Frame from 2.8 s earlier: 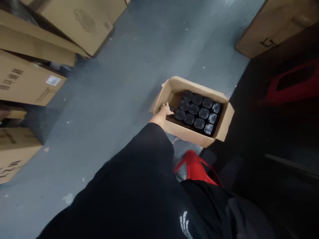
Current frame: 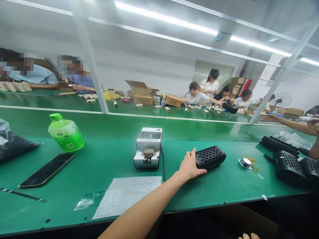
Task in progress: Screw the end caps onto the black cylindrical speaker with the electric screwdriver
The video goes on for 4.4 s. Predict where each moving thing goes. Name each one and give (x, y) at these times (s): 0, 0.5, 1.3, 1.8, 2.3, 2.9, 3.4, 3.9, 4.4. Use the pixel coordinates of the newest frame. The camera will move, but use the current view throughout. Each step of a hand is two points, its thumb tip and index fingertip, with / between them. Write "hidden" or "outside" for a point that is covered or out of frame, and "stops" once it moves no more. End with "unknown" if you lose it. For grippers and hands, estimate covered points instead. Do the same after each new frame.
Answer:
black cylindrical speaker: (209, 158) (188, 187) (144, 188) (139, 185) (135, 186) (132, 186) (130, 191) (129, 189) (131, 188)
black electric screwdriver: hidden hidden (151, 126) (147, 128) (110, 133) (113, 135) (111, 136) (112, 135) (118, 135)
left hand: (207, 173)/(195, 148) (162, 211)/(167, 170) (115, 226)/(126, 174) (116, 216)/(126, 172) (117, 224)/(125, 173) (115, 220)/(127, 175) (120, 217)/(126, 176) (120, 212)/(127, 174) (114, 220)/(130, 176)

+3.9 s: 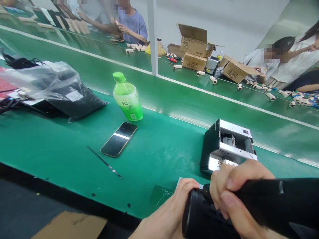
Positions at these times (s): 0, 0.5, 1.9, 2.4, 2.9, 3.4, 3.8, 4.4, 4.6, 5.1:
black cylindrical speaker: (209, 219) (214, 222) (229, 226) (228, 227) (226, 226) (225, 225) (224, 224) (233, 233) (232, 231) (231, 229)
black electric screwdriver: (269, 202) (272, 197) (310, 189) (317, 215) outside (318, 221) (307, 218) (317, 223) outside (318, 171)
right hand: (215, 194)/(233, 195) (217, 184)/(227, 191) (267, 169)/(281, 170) (292, 193)/(302, 199) (285, 197)/(292, 202) (275, 194)/(286, 204) (270, 201)/(285, 211) (280, 207)/(290, 203) (286, 219)/(296, 218) (266, 150)/(281, 157)

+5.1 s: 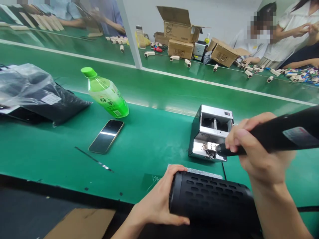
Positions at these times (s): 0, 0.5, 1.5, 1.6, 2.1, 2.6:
black electric screwdriver: (273, 136) (284, 148) (316, 192) (312, 191) (301, 189) outside
left hand: (190, 231)/(185, 170) (188, 229)/(184, 170) (184, 226)/(181, 171) (186, 225)/(182, 171) (183, 226)/(180, 173) (191, 229)/(186, 169)
right hand: (232, 125)/(244, 130) (247, 139)/(257, 138) (281, 172)/(292, 180) (277, 173)/(289, 182) (279, 177)/(293, 189) outside

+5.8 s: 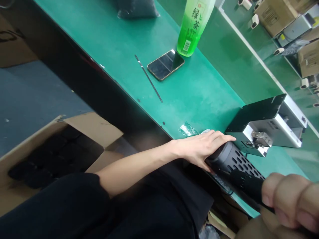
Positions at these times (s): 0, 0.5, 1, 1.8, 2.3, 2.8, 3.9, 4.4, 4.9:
black cylindrical speaker: (240, 174) (239, 172) (243, 179) (242, 178) (243, 178) (239, 178) (234, 175) (237, 177) (237, 176)
left hand: (218, 175)/(240, 142) (219, 176)/(237, 142) (211, 176)/(230, 144) (211, 177)/(231, 143) (210, 176)/(234, 143) (210, 176)/(232, 141) (207, 176)/(229, 143) stops

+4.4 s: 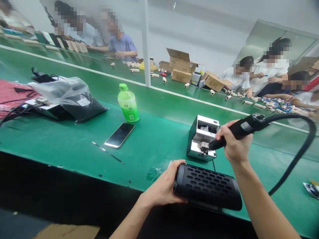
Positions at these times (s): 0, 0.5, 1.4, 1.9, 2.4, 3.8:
black cylindrical speaker: (208, 187) (207, 186) (207, 185) (204, 185) (201, 184) (199, 185)
black electric screwdriver: (238, 131) (226, 134) (229, 133) outside outside outside
left hand: (186, 206)/(186, 162) (187, 205)/(186, 161) (187, 204)/(185, 160) (186, 200)/(183, 159) (183, 198)/(182, 160) (181, 198)/(180, 162)
right hand: (219, 125)/(226, 127) (212, 128)/(217, 128) (213, 126)/(217, 127) (287, 191)/(304, 196) (269, 195)/(276, 198) (263, 202)/(274, 208)

